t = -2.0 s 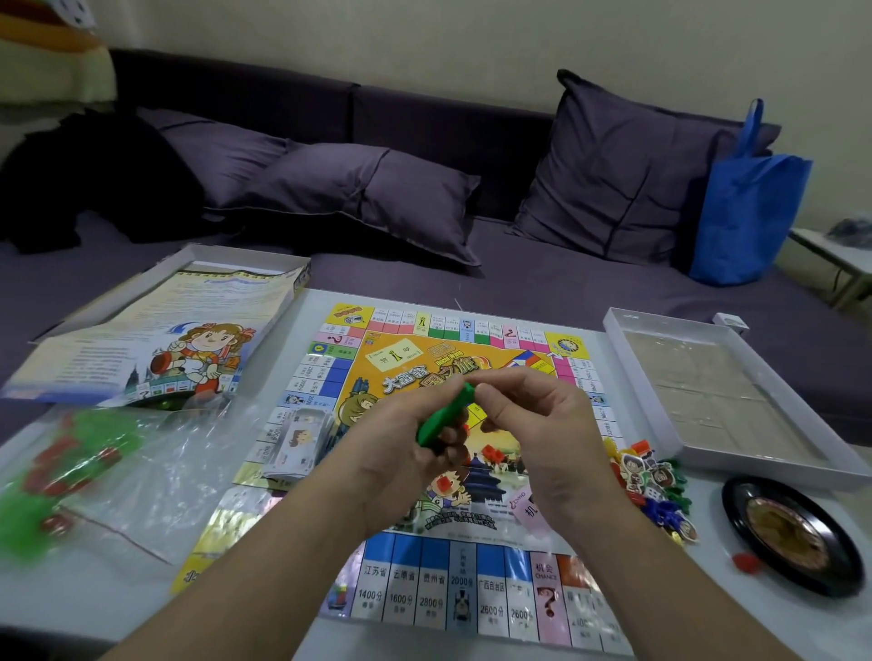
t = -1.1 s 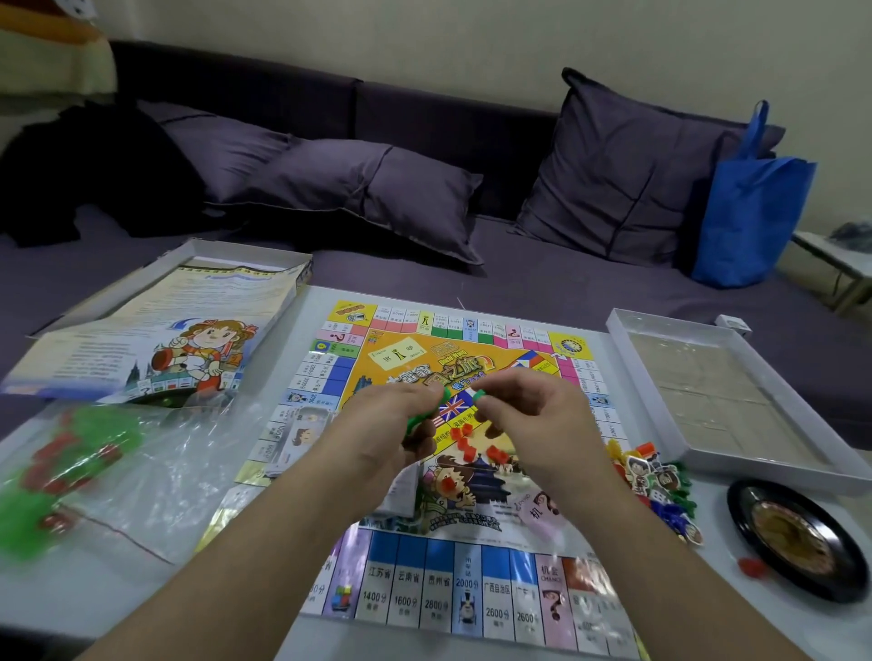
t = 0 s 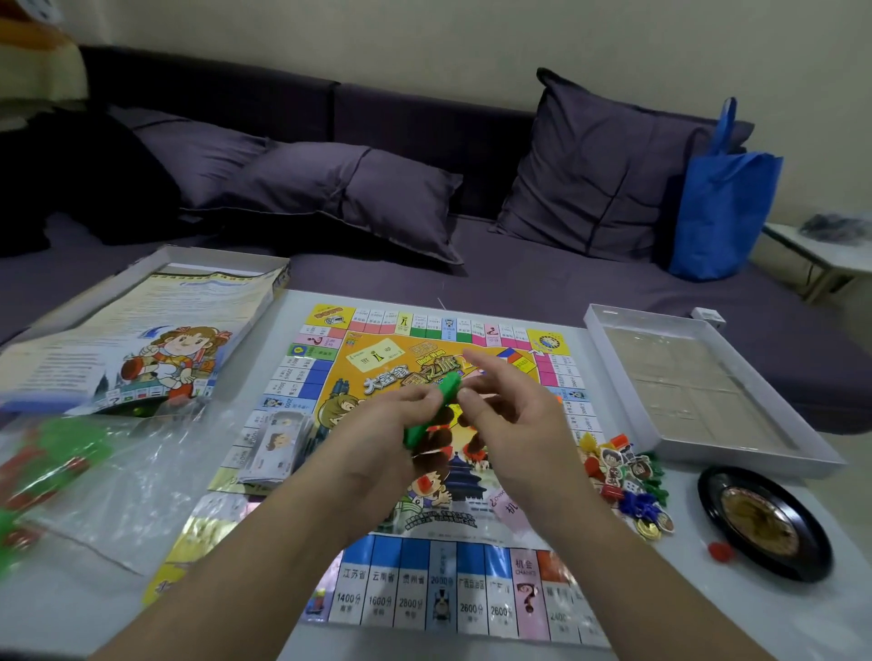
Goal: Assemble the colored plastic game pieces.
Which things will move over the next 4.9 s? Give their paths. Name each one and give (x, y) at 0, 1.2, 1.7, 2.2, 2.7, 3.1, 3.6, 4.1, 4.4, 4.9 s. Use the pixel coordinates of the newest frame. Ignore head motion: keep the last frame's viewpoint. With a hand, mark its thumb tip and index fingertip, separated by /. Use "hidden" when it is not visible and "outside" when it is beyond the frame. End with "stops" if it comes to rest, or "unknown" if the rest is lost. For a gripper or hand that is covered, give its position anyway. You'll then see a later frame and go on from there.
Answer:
green plastic piece stack: (433, 408) (507, 414) hidden hidden hidden hidden (511, 418) (511, 418) hidden hidden
red plastic piece stack: hidden (443, 430) (448, 421) (435, 404) (447, 398) (443, 394) (437, 395) (440, 399) (442, 401) (446, 405)
small red plastic piece: (472, 452) (472, 452) (472, 452) (472, 452) (472, 452) (472, 452) (472, 452) (465, 452) (451, 412) (452, 403)
left hand: (439, 400)/(459, 400) (425, 447)/(447, 428) (441, 420)/(445, 418) (426, 411)/(432, 408) (439, 397)/(451, 403) (435, 404)/(441, 395) (434, 402)/(433, 391) (426, 404)/(424, 390) (420, 408)/(419, 397) (431, 413)/(437, 399)
right hand: (462, 394)/(460, 357) (510, 432)/(509, 424) (463, 417)/(442, 412) (461, 415)/(449, 404) (458, 398)/(454, 384) (449, 399)/(445, 389) (474, 395)/(459, 358) (461, 457)/(452, 451) (464, 418)/(447, 412) (460, 405)/(447, 393)

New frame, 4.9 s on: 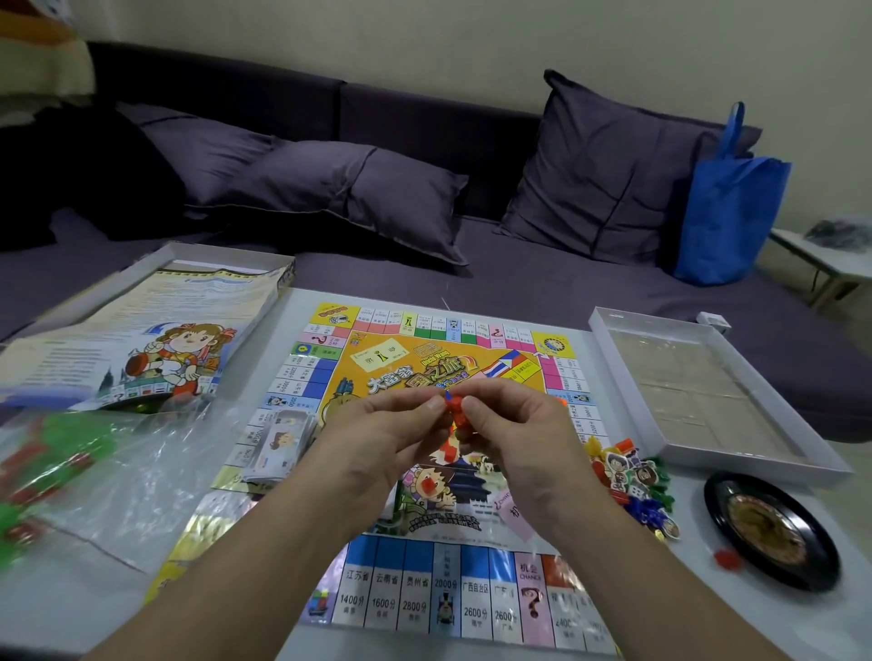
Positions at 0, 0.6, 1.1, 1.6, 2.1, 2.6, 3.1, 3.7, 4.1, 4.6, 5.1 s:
red plastic piece stack: (452, 406) (450, 406) (455, 429) (462, 414) (465, 409) (462, 401) (463, 405) (421, 398) (421, 403) (417, 400) (443, 396)
small red plastic piece: (479, 426) (479, 426) (479, 426) (479, 426) (479, 426) (479, 426) (479, 426) (479, 426) (470, 430) (452, 412) (452, 393)
left hand: (437, 414)/(444, 400) (441, 416)/(445, 398) (449, 441)/(450, 421) (452, 424)/(461, 406) (456, 424)/(460, 411) (454, 417)/(459, 401) (456, 424)/(462, 400) (416, 409)/(421, 398) (414, 412)/(420, 403) (409, 409)/(413, 398) (431, 407)/(434, 399)
right hand: (467, 407)/(454, 395) (462, 413)/(450, 396) (461, 431)/(449, 422) (473, 414)/(459, 402) (481, 395)/(465, 386) (476, 391)/(459, 386) (472, 393)/(458, 392) (515, 402)/(498, 391) (478, 432)/(465, 428) (460, 416)/(446, 411) (467, 390)/(454, 388)

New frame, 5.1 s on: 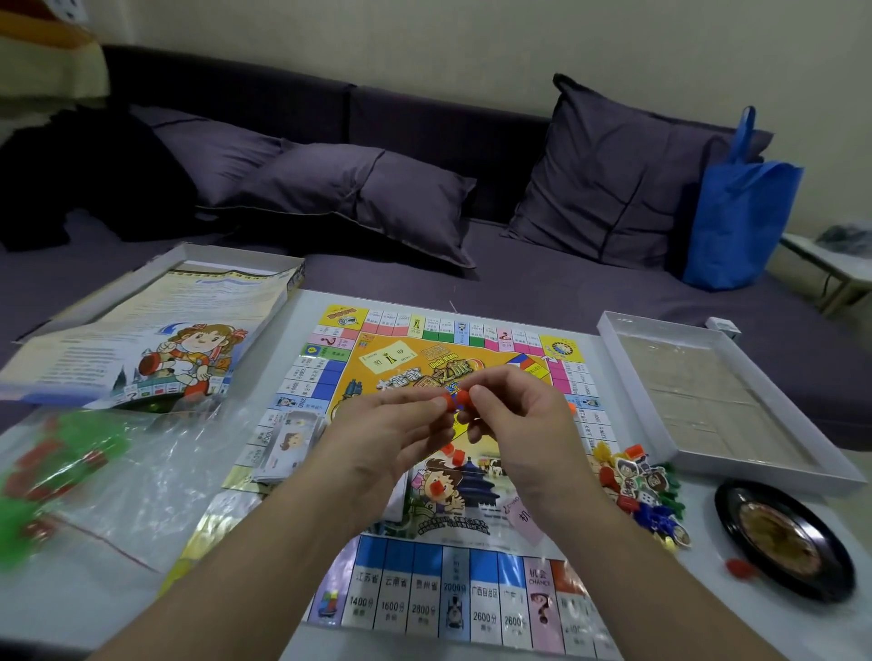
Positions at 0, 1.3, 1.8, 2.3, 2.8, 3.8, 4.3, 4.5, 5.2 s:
left hand: (441, 410)/(444, 402) (461, 420)/(449, 384) (457, 413)/(451, 385) (445, 395)/(446, 378) (444, 394)/(448, 381) (454, 417)/(459, 401) (446, 413)/(450, 398) (450, 415)/(452, 400) (451, 422)/(453, 405)
right hand: (477, 393)/(464, 391) (471, 391)/(459, 390) (471, 388)/(461, 388) (486, 396)/(479, 376) (491, 384)/(478, 374) (484, 400)/(470, 395) stops

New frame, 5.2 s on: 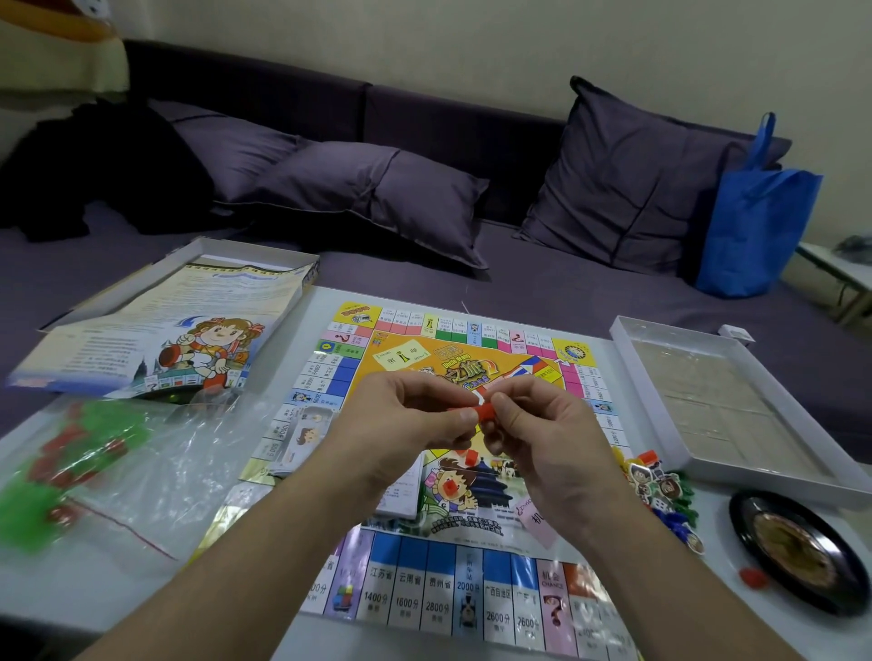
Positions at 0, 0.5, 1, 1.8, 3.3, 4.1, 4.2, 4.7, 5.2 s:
red plastic piece stack: (484, 412) (473, 409) (464, 410) (432, 399) (439, 431) (411, 416) (412, 416) (434, 427) (439, 421)
left hand: (470, 422)/(472, 405) (471, 419)/(473, 401) (452, 419)/(464, 409) (425, 412)/(432, 400) (446, 417)/(463, 409) (427, 398)/(430, 399) (427, 398)/(429, 397) (443, 412)/(453, 406) (461, 400)/(464, 410)
right hand: (495, 405)/(485, 400) (492, 402)/(482, 399) (492, 395)/(479, 396) (470, 425)/(479, 410) (458, 415)/(460, 406) (455, 450)/(447, 444) (462, 447)/(456, 443) (474, 402)/(466, 388) (482, 396)/(479, 377)

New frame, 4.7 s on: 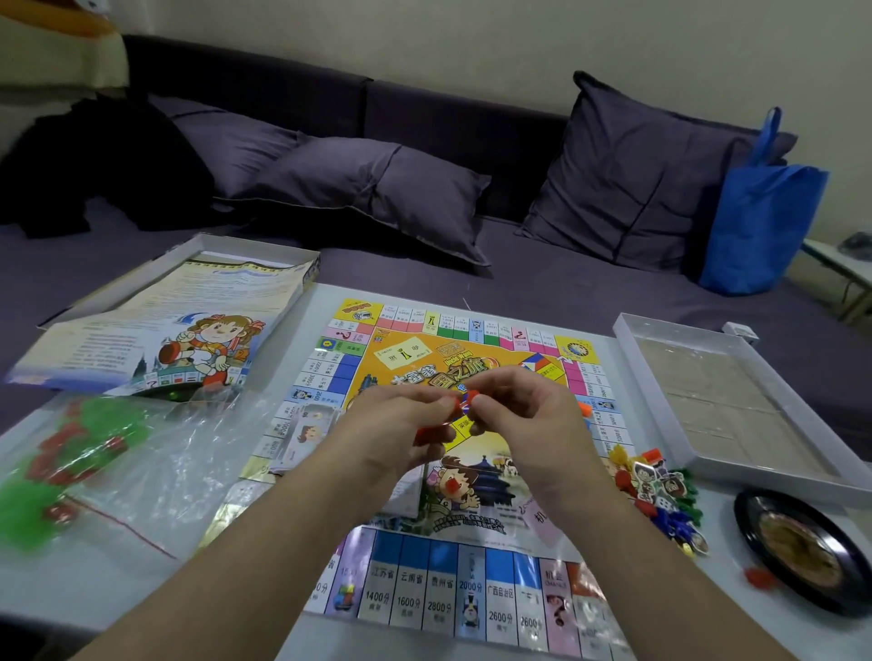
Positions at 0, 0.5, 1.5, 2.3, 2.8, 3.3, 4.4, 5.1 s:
red plastic piece stack: (436, 425) (441, 419) (456, 414) (451, 411) (452, 408) (463, 407) (467, 405) (455, 421)
left hand: (445, 410)/(456, 404) (464, 398)/(466, 408) (471, 407)/(471, 422) (476, 396)/(479, 403) (476, 389)/(484, 399) (483, 388)/(490, 408) (473, 398)/(496, 403) (476, 380)/(502, 407)
right hand: (476, 399)/(468, 386) (485, 393)/(481, 375) (485, 410)/(475, 399) (478, 400)/(478, 362) (478, 398)/(479, 358) (491, 391)/(482, 360) (491, 388)/(482, 383) (479, 398)/(465, 385)

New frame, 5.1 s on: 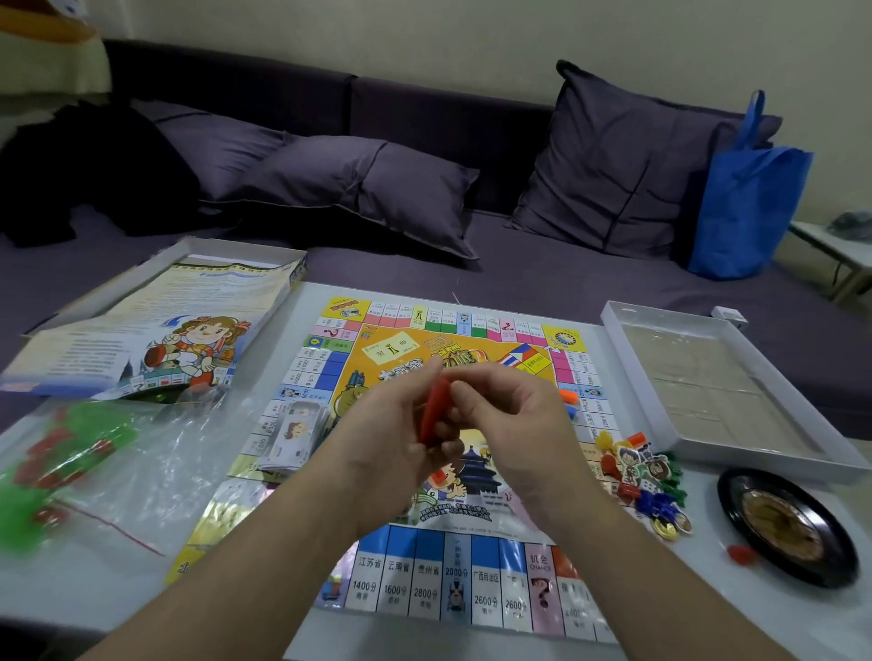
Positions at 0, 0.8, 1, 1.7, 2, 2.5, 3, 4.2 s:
red plastic piece stack: (435, 412) (420, 392) (439, 411) (473, 399) (481, 401) (475, 411) (530, 400) hidden
left hand: (453, 370)/(481, 396) (418, 387)/(440, 404) (443, 397)/(468, 415) (465, 401)/(492, 424) (472, 400)/(488, 428) (479, 389)/(510, 396) (497, 413)/(506, 414) (472, 456)/(492, 445)
right hand: (458, 388)/(443, 375) (461, 407)/(463, 404) (488, 380)/(483, 370) (488, 390)/(491, 393) (493, 396)/(493, 403) (492, 410)/(515, 382) (538, 424)/(544, 415) (578, 456)/(573, 430)

